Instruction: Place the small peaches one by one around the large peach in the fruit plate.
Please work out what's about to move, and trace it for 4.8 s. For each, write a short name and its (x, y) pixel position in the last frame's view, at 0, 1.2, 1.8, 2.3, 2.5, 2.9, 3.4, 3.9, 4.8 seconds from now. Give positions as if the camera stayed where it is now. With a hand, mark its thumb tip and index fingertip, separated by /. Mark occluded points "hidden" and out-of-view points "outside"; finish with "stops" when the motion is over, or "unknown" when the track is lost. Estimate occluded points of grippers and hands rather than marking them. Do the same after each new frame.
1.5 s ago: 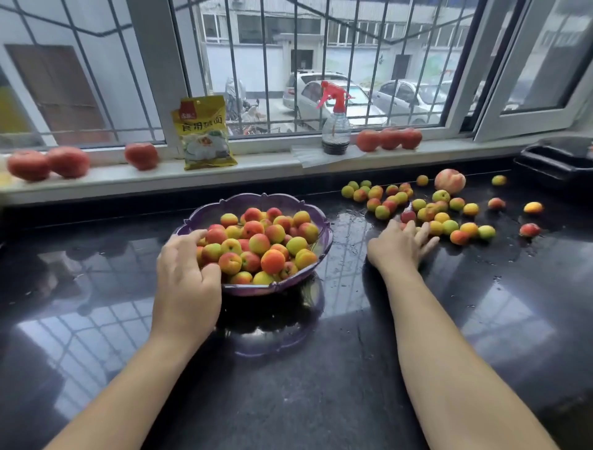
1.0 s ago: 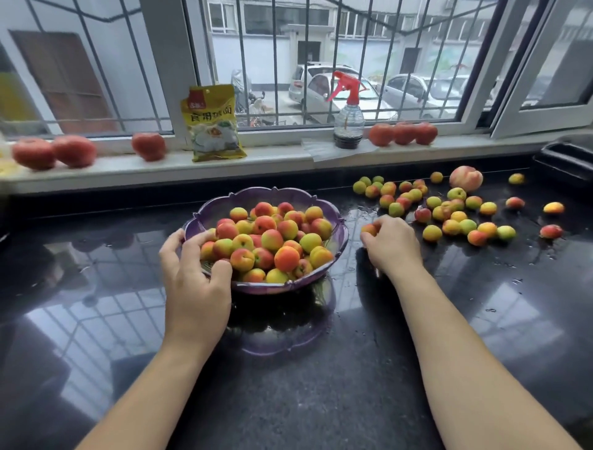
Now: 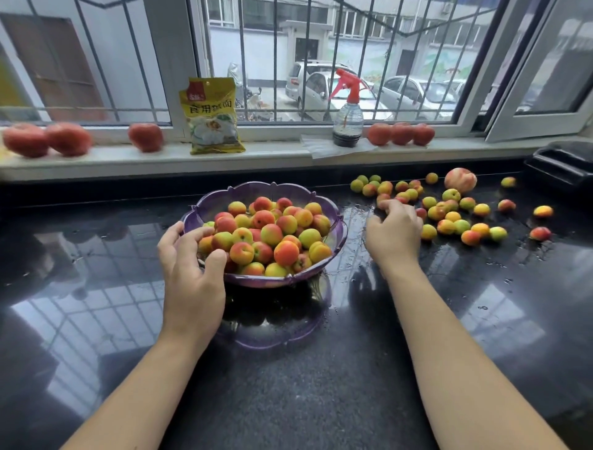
small red and yellow peach: (427, 232) (330, 224) (328, 235) stops
small green and red peach: (393, 208) (393, 208) (393, 208) (366, 206) (354, 205) (328, 202) (323, 205) stops
small red and yellow peach: (421, 213) (421, 213) (421, 213) (421, 213) (421, 213) (421, 213) (421, 213) (390, 208) (297, 190)
right hand: (379, 214)/(379, 203) (317, 220)/(317, 204) (384, 240)/(386, 244) (383, 207)/(397, 198) (388, 207)/(404, 194) (323, 200)/(329, 193) (349, 195)/(342, 189) (388, 214)/(395, 202) (296, 190)/(295, 184)

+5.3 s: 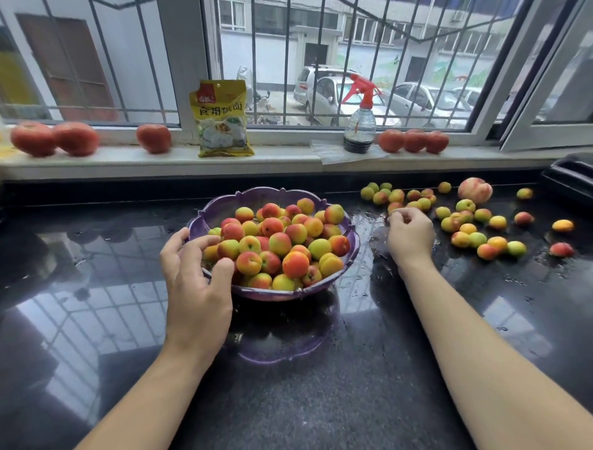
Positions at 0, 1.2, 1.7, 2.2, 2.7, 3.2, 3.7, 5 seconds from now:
purple fruit bowl: (273, 243) (280, 239) (287, 243) (294, 244) (294, 246) (319, 232) stops
small red-yellow peach: hidden (395, 208) (371, 184) (302, 244) (303, 241) (303, 241) (303, 241) hidden
small red peach: hidden hidden hidden (416, 217) (416, 217) (405, 196) hidden hidden
small reddish peach: hidden hidden hidden hidden hidden hidden (431, 214) (289, 237)
left hand: (230, 257)/(226, 240) (238, 255)/(240, 237) (216, 249)/(223, 251) (236, 279)/(246, 269) (257, 270)/(257, 292) (254, 269)/(255, 295) (251, 270)/(258, 295) (256, 273)/(260, 294)
right hand: (395, 215)/(387, 218) (393, 226)/(395, 215) (370, 181)/(377, 175) (313, 252)/(308, 247) (425, 221)/(419, 204) (393, 196)/(403, 192) (340, 219)/(333, 212) (290, 240)/(281, 225)

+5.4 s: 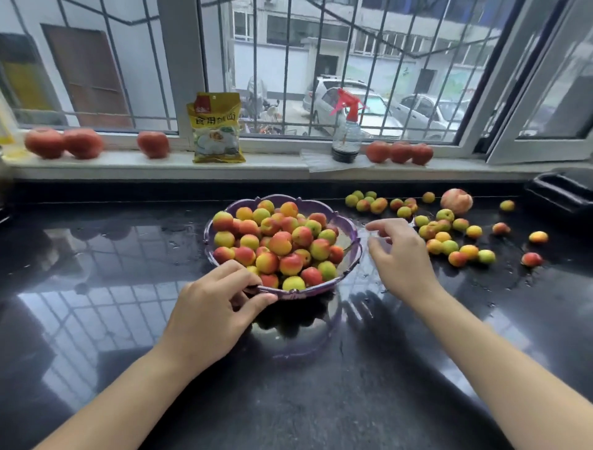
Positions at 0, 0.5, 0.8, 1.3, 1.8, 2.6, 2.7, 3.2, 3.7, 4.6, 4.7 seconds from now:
large pink peach: (456, 201) (456, 201) (457, 198) (391, 165) (294, 185) (304, 191) stops
small orange peach: hidden hidden hidden hidden hidden (381, 204) (380, 201) (376, 184) (329, 206) stops
small orange-red peach: hidden hidden hidden hidden hidden hidden hidden hidden hidden (377, 182) (360, 176)
left hand: (275, 296)/(262, 295) (339, 234)/(326, 267) (327, 233)/(323, 257) (320, 234)/(316, 256) (266, 246)/(266, 267) (264, 245)/(267, 264) (262, 245)/(266, 264) (262, 245)/(266, 264) (263, 245)/(266, 267) (261, 242)/(261, 272) (260, 242)/(262, 271)
right hand: (374, 237)/(366, 230) (443, 212)/(438, 206) (448, 202)/(456, 196) (386, 162)/(396, 148) (285, 193)/(291, 166) (386, 209)/(383, 195) (371, 206)/(377, 189) (377, 175)/(382, 174) (386, 193)/(379, 196) (376, 182)/(378, 178) (360, 176)/(358, 173)

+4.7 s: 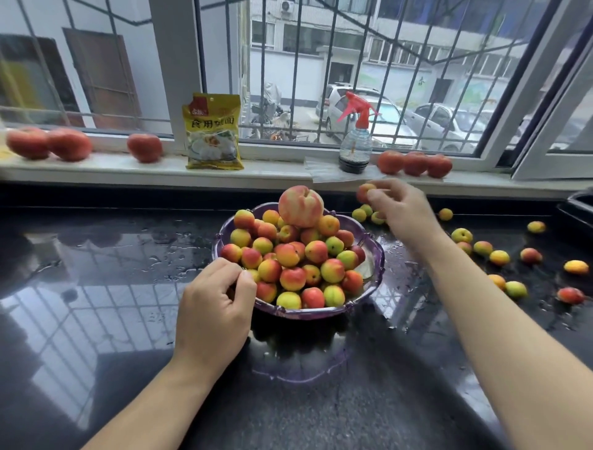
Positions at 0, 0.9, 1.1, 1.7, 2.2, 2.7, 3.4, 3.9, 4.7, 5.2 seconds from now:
small orange-red peach: (366, 193) (343, 224) (343, 224) (343, 224) (343, 224) (343, 224) (343, 224) (343, 224) (343, 224) hidden
small bright orange peach: (482, 291) (482, 291) (482, 291) (482, 291) (465, 280) (446, 266) (410, 273) stops
small yellow peach: hidden hidden hidden (481, 281) hidden hidden hidden hidden (338, 299) (418, 310)
left hand: (242, 268)/(243, 304) (243, 274)/(247, 306) (242, 274)/(246, 304) (243, 272)/(246, 304) (242, 274)/(246, 305) (243, 273)/(247, 304) (243, 273)/(245, 305) (242, 273)/(247, 303) (243, 272)/(244, 305) (295, 310)/(306, 314)
right hand: (366, 192)/(364, 187) (448, 272)/(452, 262) (454, 279)/(456, 271) (364, 262)/(362, 252) (448, 288)/(457, 271) (435, 264)/(436, 252) (429, 263)/(434, 248) (464, 288)/(487, 276) (318, 284)/(321, 268) (430, 265)/(428, 252)

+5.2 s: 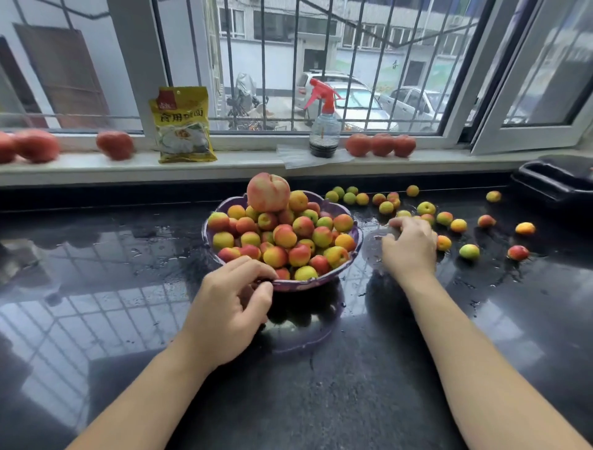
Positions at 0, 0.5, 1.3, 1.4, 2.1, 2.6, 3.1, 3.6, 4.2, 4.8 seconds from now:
small yellow-red peach: (443, 243) (398, 240) (323, 235) (325, 239) hidden hidden hidden hidden hidden hidden
small green peach: (469, 251) (469, 251) (469, 251) (469, 251) (437, 237) (414, 227) (347, 243) (354, 251) stops
small red peach: (517, 252) (517, 252) (517, 252) (517, 252) (517, 252) (517, 252) (517, 252) (517, 252) (451, 252) (348, 250)
left hand: (266, 279)/(278, 283) (256, 275)/(272, 275) (256, 275)/(271, 278) (256, 274)/(270, 278) (292, 292)/(307, 269) (278, 284)/(293, 275) (285, 284)/(293, 275) (310, 303)/(309, 268) (335, 316)/(326, 268) (318, 303)/(311, 276)
right hand: (393, 235)/(392, 224) (426, 248)/(440, 235) (325, 237)/(322, 227) (329, 234)/(324, 226) (445, 241)/(457, 227) (410, 224)/(414, 220) (345, 247)/(340, 236) (380, 229)/(379, 224) (502, 258)/(508, 245) (335, 246)/(335, 235)

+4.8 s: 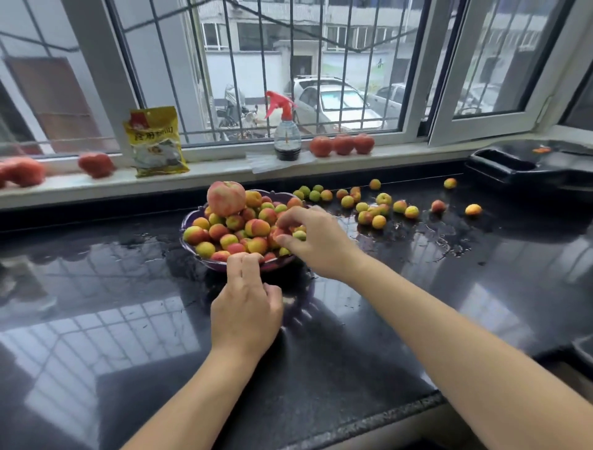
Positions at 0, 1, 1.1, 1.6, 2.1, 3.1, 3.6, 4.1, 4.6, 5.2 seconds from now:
small golden peach: (379, 222) (376, 222) (378, 222) (257, 243) (255, 243) hidden hidden hidden hidden hidden
small yellow-green blushed peach: (365, 218) (365, 218) (365, 218) (365, 218) (365, 217) (262, 246) hidden hidden hidden hidden
small yellow-green peach: (285, 193) (285, 193) (285, 193) (285, 193) (285, 193) (285, 193) (285, 193) (286, 181) (288, 168) (198, 239)
left hand: (267, 284)/(260, 262) (245, 274)/(250, 252) (236, 269)/(243, 253) (220, 267)/(229, 254) (226, 255)/(235, 245) (223, 256)/(233, 259) (207, 249)/(207, 262) (194, 247)/(197, 261) (171, 248)/(165, 240) (169, 246)/(172, 233)
right hand: (276, 235)/(278, 226) (379, 226)/(385, 215) (379, 223)/(385, 216) (258, 245)/(259, 232) (363, 220)/(363, 208) (253, 249)/(251, 241) (345, 216)/(341, 213) (286, 212)/(287, 189) (280, 167)/(286, 162) (237, 167)/(237, 172)

